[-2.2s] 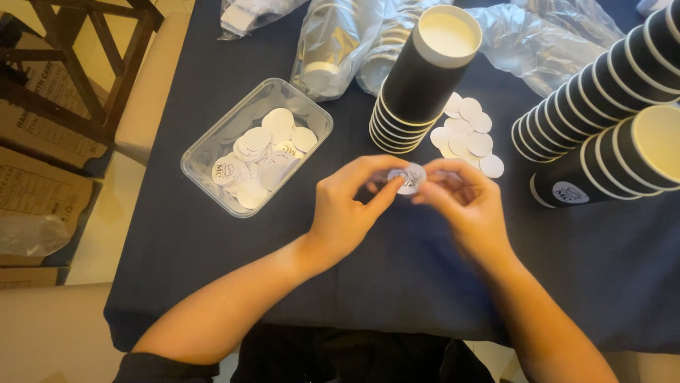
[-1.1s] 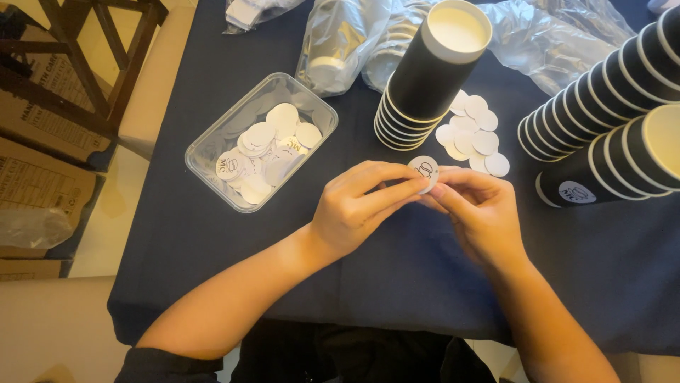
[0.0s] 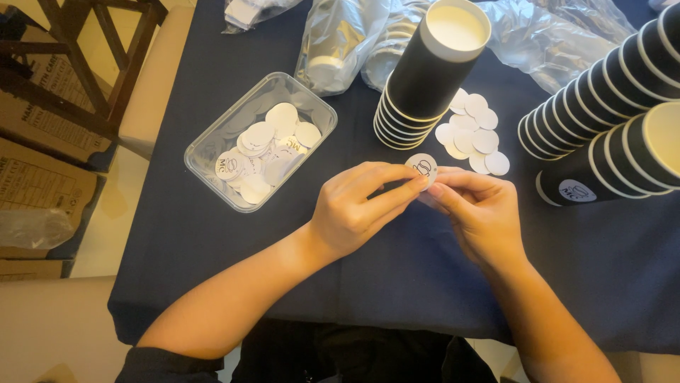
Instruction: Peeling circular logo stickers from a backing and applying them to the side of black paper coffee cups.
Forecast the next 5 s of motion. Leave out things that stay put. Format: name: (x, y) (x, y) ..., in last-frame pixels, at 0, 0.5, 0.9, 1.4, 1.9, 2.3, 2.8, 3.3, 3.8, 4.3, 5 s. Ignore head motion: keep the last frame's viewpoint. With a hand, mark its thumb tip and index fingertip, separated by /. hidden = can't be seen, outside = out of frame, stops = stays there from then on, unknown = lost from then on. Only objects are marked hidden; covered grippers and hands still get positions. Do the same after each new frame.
round white logo sticker: (421, 170) (419, 171) (421, 172) (420, 172) (417, 173) (415, 173) (416, 174) (421, 176) (397, 156) (428, 163) (585, 13)
black paper cup: (438, 60) (438, 60) (438, 60) (438, 60) (438, 60) (438, 60) (438, 60) (438, 60) (438, 60) (438, 60) (454, 101)
round white sticker backing: hidden hidden hidden hidden hidden hidden hidden (425, 182) (496, 157) hidden hidden
left hand: (415, 186)/(424, 180) (415, 187)/(424, 181) (415, 190)/(424, 182) (414, 190)/(424, 179) (415, 189)/(424, 183) (417, 191)/(424, 185) (417, 190)/(424, 185) (418, 186)/(415, 178) (394, 161)/(389, 166) (436, 202)/(417, 161) (455, 146)/(416, 83)
right hand: (427, 185)/(428, 182) (427, 186)/(429, 183) (424, 187)/(425, 184) (426, 186)/(424, 186) (423, 189)/(423, 188) (422, 188)/(425, 187) (424, 187)/(427, 187) (425, 188)/(427, 185) (476, 146)/(479, 138) (443, 172)/(440, 171) (400, 130)/(539, 46)

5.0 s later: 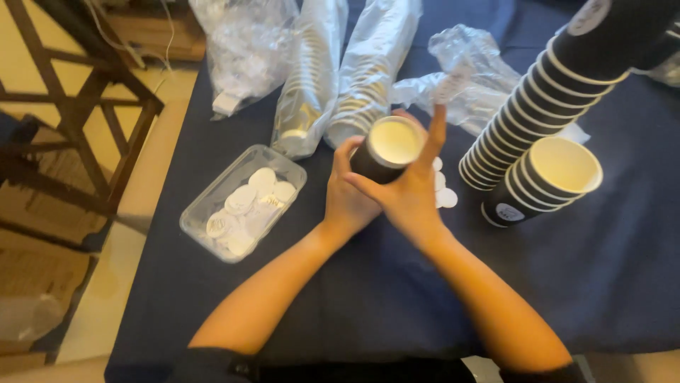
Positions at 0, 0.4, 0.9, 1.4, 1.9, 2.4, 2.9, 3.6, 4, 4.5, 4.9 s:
round white logo sticker: (450, 87) (413, 60) (550, 55) (412, 146) (407, 195) (397, 195) (395, 189) (378, 225) stops
black paper cup: (387, 151) (379, 150) (433, 133) (348, 186) (364, 224) (354, 219) (350, 212) (368, 213) stops
left hand: (398, 184)/(358, 141) (394, 200)/(354, 129) (383, 173)/(345, 122) (376, 227)/(342, 171) (373, 268)/(367, 197) (361, 258)/(363, 193) (358, 242)/(361, 187) (345, 204)/(367, 188) (349, 204)/(367, 184) stops
right hand: (348, 176)/(429, 109) (351, 156)/(428, 77) (456, 147)/(539, 81) (395, 206)/(426, 161) (397, 202)/(414, 196) (404, 192)/(410, 184) (408, 192)/(413, 193) (393, 223)/(394, 224) (389, 219)/(390, 221) stops

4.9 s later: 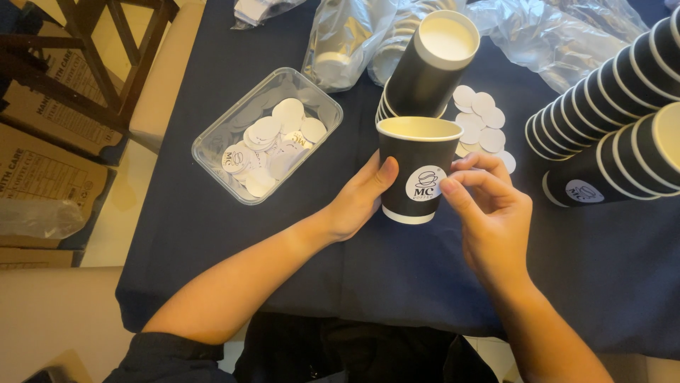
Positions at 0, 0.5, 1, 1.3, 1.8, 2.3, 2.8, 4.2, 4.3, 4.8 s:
round white logo sticker: (426, 183) (429, 198) (447, 200) (442, 208) (559, 181) outside hidden hidden hidden hidden
black paper cup: (416, 170) (421, 178) (428, 178) (434, 178) (468, 167) outside (670, 148) stops
black paper cup: (432, 64) (432, 64) (432, 64) (432, 64) (432, 64) (432, 64) (432, 64) (432, 64) (419, 79) (450, 155)
short stack of black paper cups: (395, 111) (395, 111) (395, 111) (395, 111) (395, 111) (395, 111) (395, 111) (395, 111) (390, 136) (408, 181)
left hand: (400, 162)/(417, 132) (405, 174)/(420, 136) (415, 196)/(415, 157) (414, 190)/(422, 135) (424, 205)/(422, 144) (418, 187)/(424, 161) (313, 129)/(319, 106) (377, 135)/(365, 96) (401, 163)/(371, 97) (439, 208)/(410, 105)
right hand: (441, 181)/(444, 184) (431, 190)/(461, 183) (430, 198)/(477, 121) (427, 214)/(487, 123) (443, 210)/(543, 169) outside (620, 145)/(642, 132) (390, 100)/(496, 5) (386, 97)/(461, 16) (409, 196)/(467, 89)

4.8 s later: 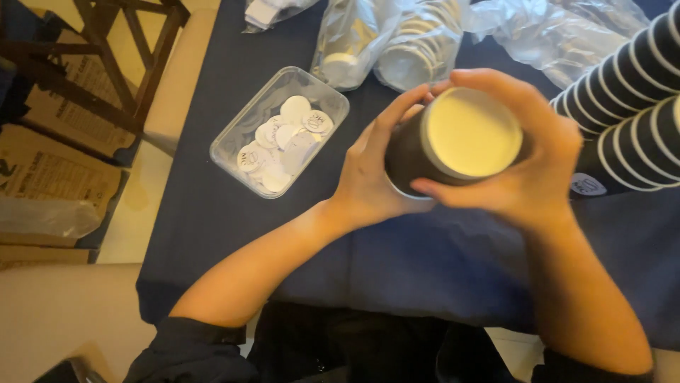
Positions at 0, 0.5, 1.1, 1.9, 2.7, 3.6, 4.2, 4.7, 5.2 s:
black paper cup: (455, 141) (585, 83) (440, 150) (416, 149) stops
short stack of black paper cups: (414, 170) (449, 102) (432, 81) stops
round white logo sticker: hidden hidden hidden (313, 102) (432, 175) (431, 173) stops
left hand: (445, 194)/(416, 94) (459, 132)/(427, 62) (315, 136)/(308, 127) (307, 102)/(310, 103) (434, 190)/(427, 177) (422, 190)/(428, 179) stops
right hand: (415, 180)/(470, 75) (568, 148)/(653, 54) (465, 174)/(442, 122) (415, 190)/(469, 118) (443, 188)/(450, 176) (438, 194)/(443, 186) stops

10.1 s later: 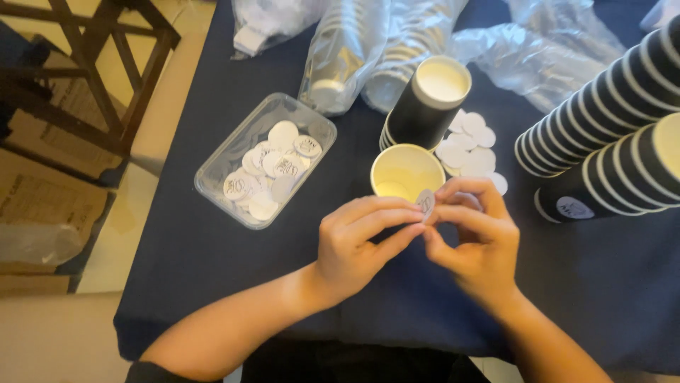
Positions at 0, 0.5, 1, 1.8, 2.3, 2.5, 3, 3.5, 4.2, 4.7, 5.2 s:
black paper cup: (407, 178) (407, 178) (407, 178) (407, 178) (407, 178) (404, 172) (382, 173) (405, 169) (399, 177) (386, 170) (403, 187)
round white logo sticker: (425, 204) (406, 191) (414, 201) (398, 191) (423, 200) (457, 177) (418, 201) (470, 158) (456, 168) stops
round white sticker backing: (433, 211) (500, 186) (483, 164) hidden hidden hidden hidden hidden hidden hidden hidden
left hand: (422, 224)/(418, 216) (392, 192)/(390, 197) (416, 209)/(412, 213) (385, 194)/(383, 201) (425, 232)/(379, 158) (418, 217)/(367, 138) (398, 183)/(377, 147) (403, 189)/(399, 152) (378, 184)/(381, 144) (382, 168)/(391, 149) (377, 181)/(411, 155)
right hand: (419, 225)/(426, 218) (473, 185)/(478, 189) (423, 218)/(433, 208) (451, 181)/(467, 173) (440, 201)/(442, 199) (470, 187)/(461, 185) (426, 217)/(426, 203) (408, 218)/(474, 173) (399, 232)/(466, 196) (410, 222)/(434, 186) (454, 172)/(460, 170)

